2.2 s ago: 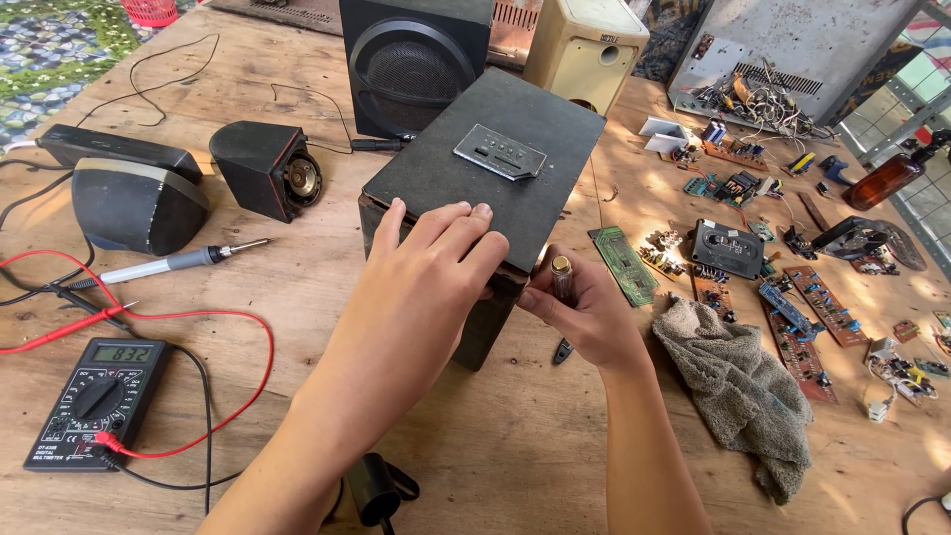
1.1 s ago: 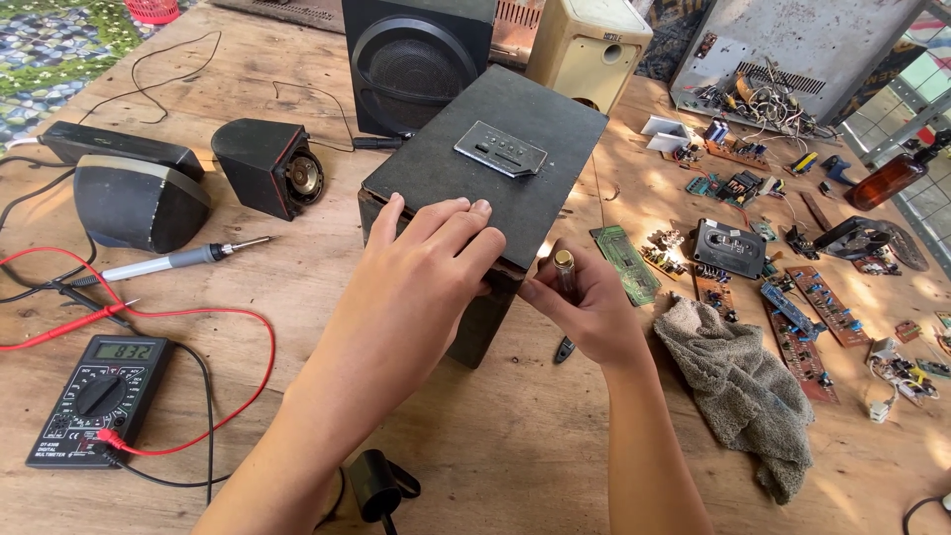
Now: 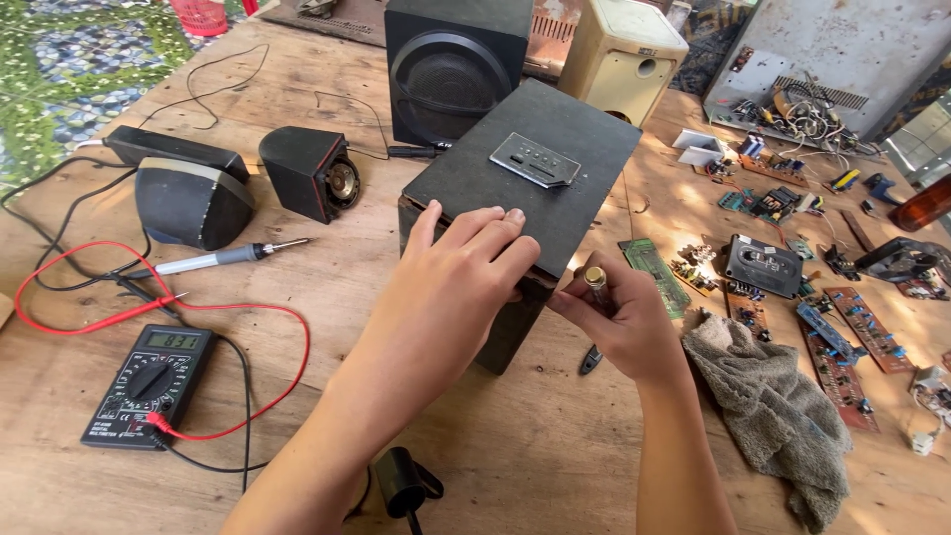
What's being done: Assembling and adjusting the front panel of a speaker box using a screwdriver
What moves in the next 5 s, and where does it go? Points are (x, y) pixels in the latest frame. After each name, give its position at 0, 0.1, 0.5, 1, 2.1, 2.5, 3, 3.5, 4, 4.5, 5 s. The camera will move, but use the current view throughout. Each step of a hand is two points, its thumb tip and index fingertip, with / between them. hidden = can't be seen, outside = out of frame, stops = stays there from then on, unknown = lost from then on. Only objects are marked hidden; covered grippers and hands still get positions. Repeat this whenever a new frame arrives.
clear-handled tester screwdriver with brass cap: (599, 290) (601, 287) (599, 284) (614, 272) (594, 292) (591, 293) (624, 278) (606, 292) (615, 289) (606, 291) (604, 290)
left hand: (477, 281)/(520, 261) (479, 280)/(521, 261) (488, 282)/(521, 263) (479, 282)/(520, 261) (481, 281)/(518, 262) (482, 280)/(519, 260) (497, 279)/(520, 264) (493, 278)/(519, 264) stops
right hand: (551, 301)/(573, 302) (552, 300)/(573, 305) (554, 296)/(575, 315) (574, 274)/(581, 290) (543, 312)/(569, 312) (541, 316)/(564, 311) (563, 293)/(588, 307) (551, 304)/(589, 311) stops

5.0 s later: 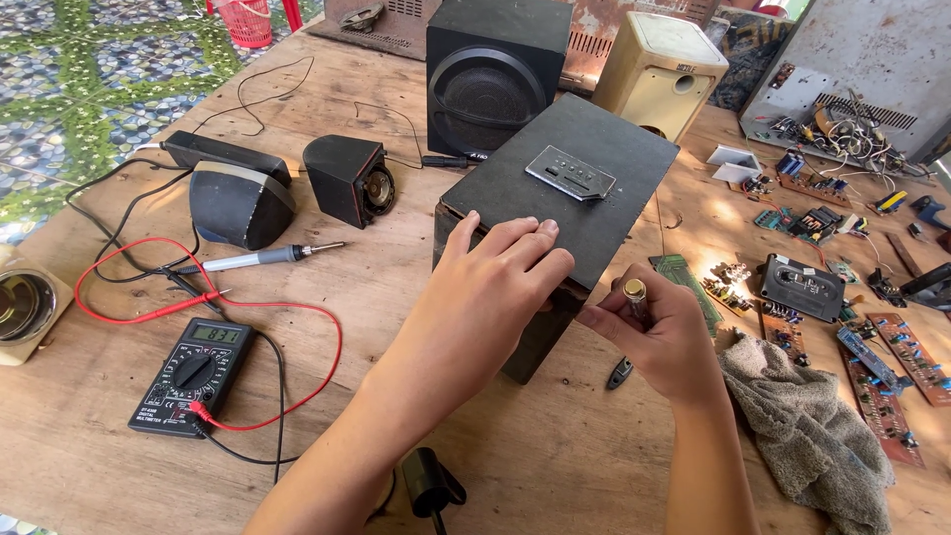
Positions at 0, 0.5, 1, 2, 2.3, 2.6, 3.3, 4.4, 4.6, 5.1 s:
clear-handled tester screwdriver with brass cap: (637, 303) (639, 302) (639, 303) (637, 303) (638, 303) (639, 303) (636, 305) (639, 297) (642, 299) (600, 313)
left hand: (524, 289)/(555, 274) (526, 290)/(554, 273) (525, 287)/(553, 274) (524, 288)/(555, 270) (520, 290)/(552, 271) (532, 290)/(554, 270) (530, 290)/(550, 275) (485, 275)/(499, 211) (478, 288)/(497, 210) (514, 298)/(495, 219)
right hand: (581, 316)/(620, 320) (580, 316)/(623, 319) (580, 315)/(623, 319) (581, 316)/(624, 323) (583, 314)/(625, 321) (584, 315)/(626, 322) (582, 314)/(622, 323) (585, 305)/(643, 317) (588, 308)/(633, 319) (538, 311)/(573, 242)

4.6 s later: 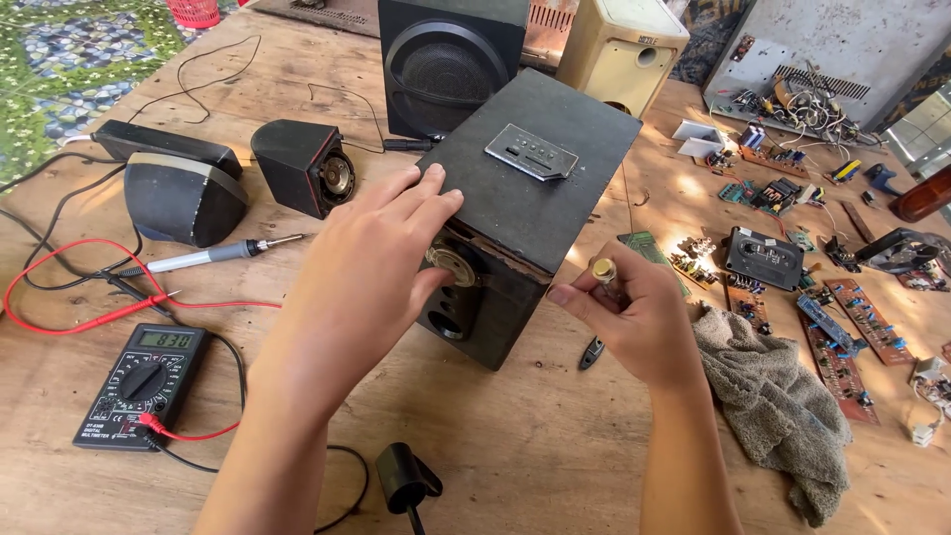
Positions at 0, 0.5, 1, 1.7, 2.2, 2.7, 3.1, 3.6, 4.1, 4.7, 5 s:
clear-handled tester screwdriver with brass cap: (609, 282) (567, 299) (552, 306) (548, 306) (548, 304) (547, 311) stops
left hand: (442, 280)/(456, 197) (480, 287)/(456, 206) (453, 288)/(457, 200) (455, 261)/(455, 201) (482, 284)/(455, 203) (480, 280)/(464, 202) (439, 266)/(469, 200) (436, 253)/(468, 198) (426, 246)/(467, 197) (426, 249)/(464, 196) (423, 257)/(465, 197)
right hand: (556, 293)/(600, 303) (504, 301)/(537, 228) (495, 285)/(535, 230) (490, 286)/(537, 232) (497, 303)/(538, 230) stops

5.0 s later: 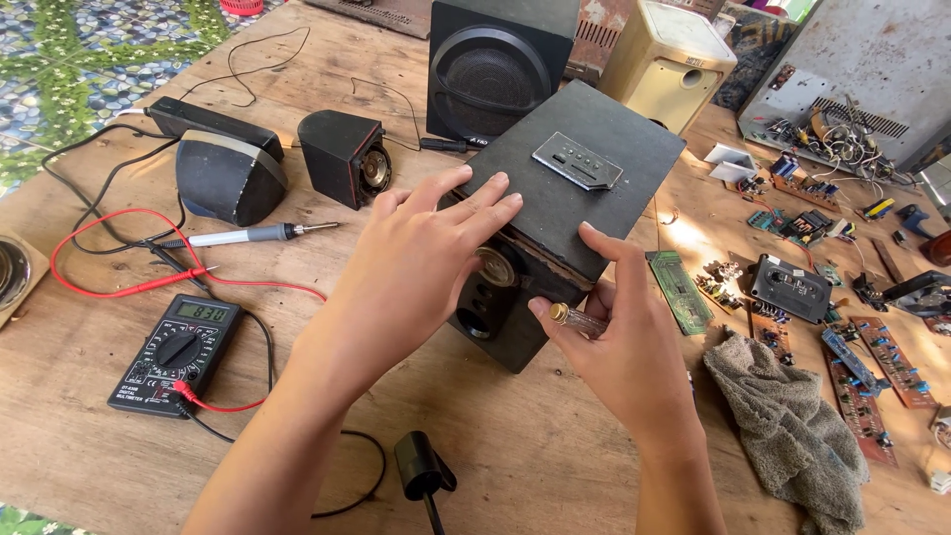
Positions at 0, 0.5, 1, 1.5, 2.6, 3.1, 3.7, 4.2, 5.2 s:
clear-handled tester screwdriver with brass cap: (585, 322) (581, 353) (541, 379) (410, 320) (447, 329) (451, 322) (458, 323) (452, 323) (441, 320)
left hand: (466, 254)/(514, 200) (484, 262)/(511, 207) (490, 388)/(483, 387) (379, 349)/(379, 337) (447, 352)/(391, 394) (454, 340)/(398, 383) (467, 340)/(411, 384) (457, 340)/(402, 381) (438, 337)/(382, 381)
right hand: (537, 308)/(580, 240) (527, 361)/(586, 259) (512, 402)/(524, 295) (557, 300)/(578, 225) stops

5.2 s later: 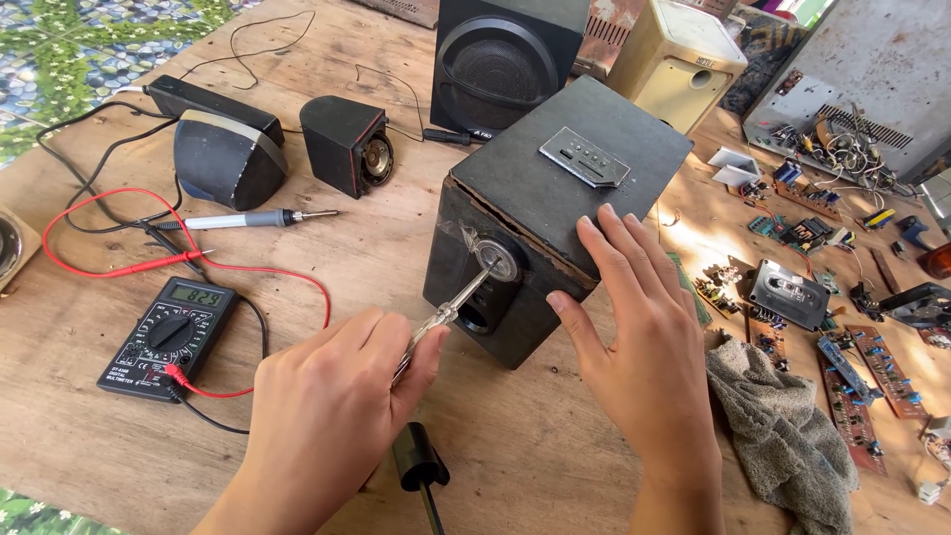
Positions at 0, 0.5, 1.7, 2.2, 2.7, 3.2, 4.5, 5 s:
clear-handled tester screwdriver with brass cap: (443, 314) (445, 305) (472, 290) (469, 289) (526, 354) (656, 305) (593, 286) (592, 286)
left hand: (440, 331)/(381, 374) (440, 320)/(383, 364) (475, 300)/(430, 335) (468, 302)/(418, 339) (478, 393)/(447, 413) (478, 244)/(490, 211) (483, 255)/(507, 209) (475, 249)/(508, 209)
right hand: (558, 296)/(583, 224) (557, 297)/(583, 224) (557, 299)/(581, 228) (555, 301)/(580, 228) (602, 357)/(564, 255) (593, 265)/(606, 236) (528, 275)/(567, 219) (527, 274)/(566, 218)

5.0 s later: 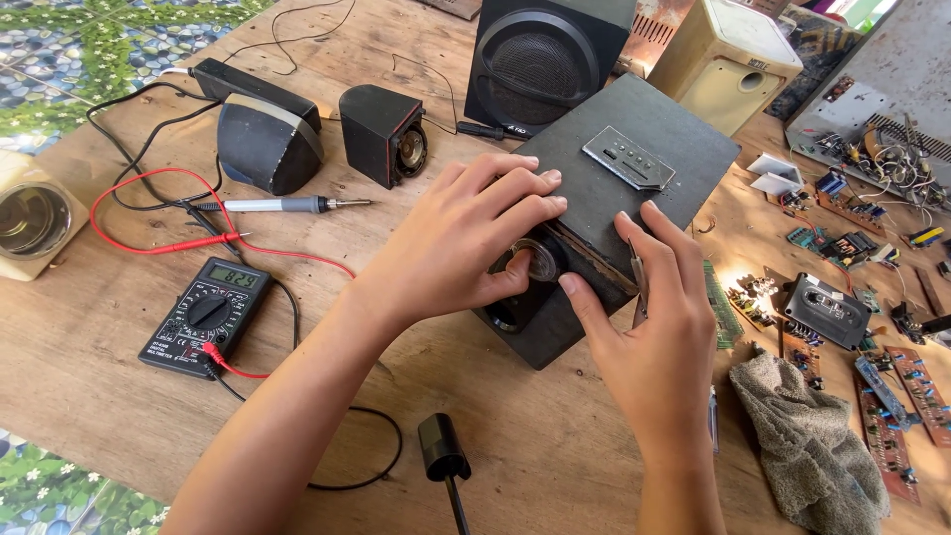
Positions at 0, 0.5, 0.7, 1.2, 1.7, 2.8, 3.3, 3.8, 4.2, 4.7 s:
clear-handled tester screwdriver with brass cap: (640, 293) (641, 291) (639, 292) (639, 291) (639, 293) (641, 293) (640, 292) (640, 291) (757, 364) (468, 328)
left hand: (519, 248)/(557, 209) (528, 253)/(557, 208) (527, 250)/(556, 207) (535, 254)/(552, 206) (532, 246)/(550, 199) (527, 245)/(529, 214) (528, 249)/(523, 219) (519, 248)/(531, 211) (602, 310)/(585, 252) (446, 360)/(440, 349)
right hand: (572, 277)/(618, 222) (573, 278)/(618, 223) (572, 277)/(619, 224) (572, 277)/(619, 223) (575, 276)/(618, 223) (572, 280)/(618, 225) (571, 280)/(617, 225) (571, 284)/(617, 225) (838, 335)/(684, 351) (641, 283)/(628, 233)

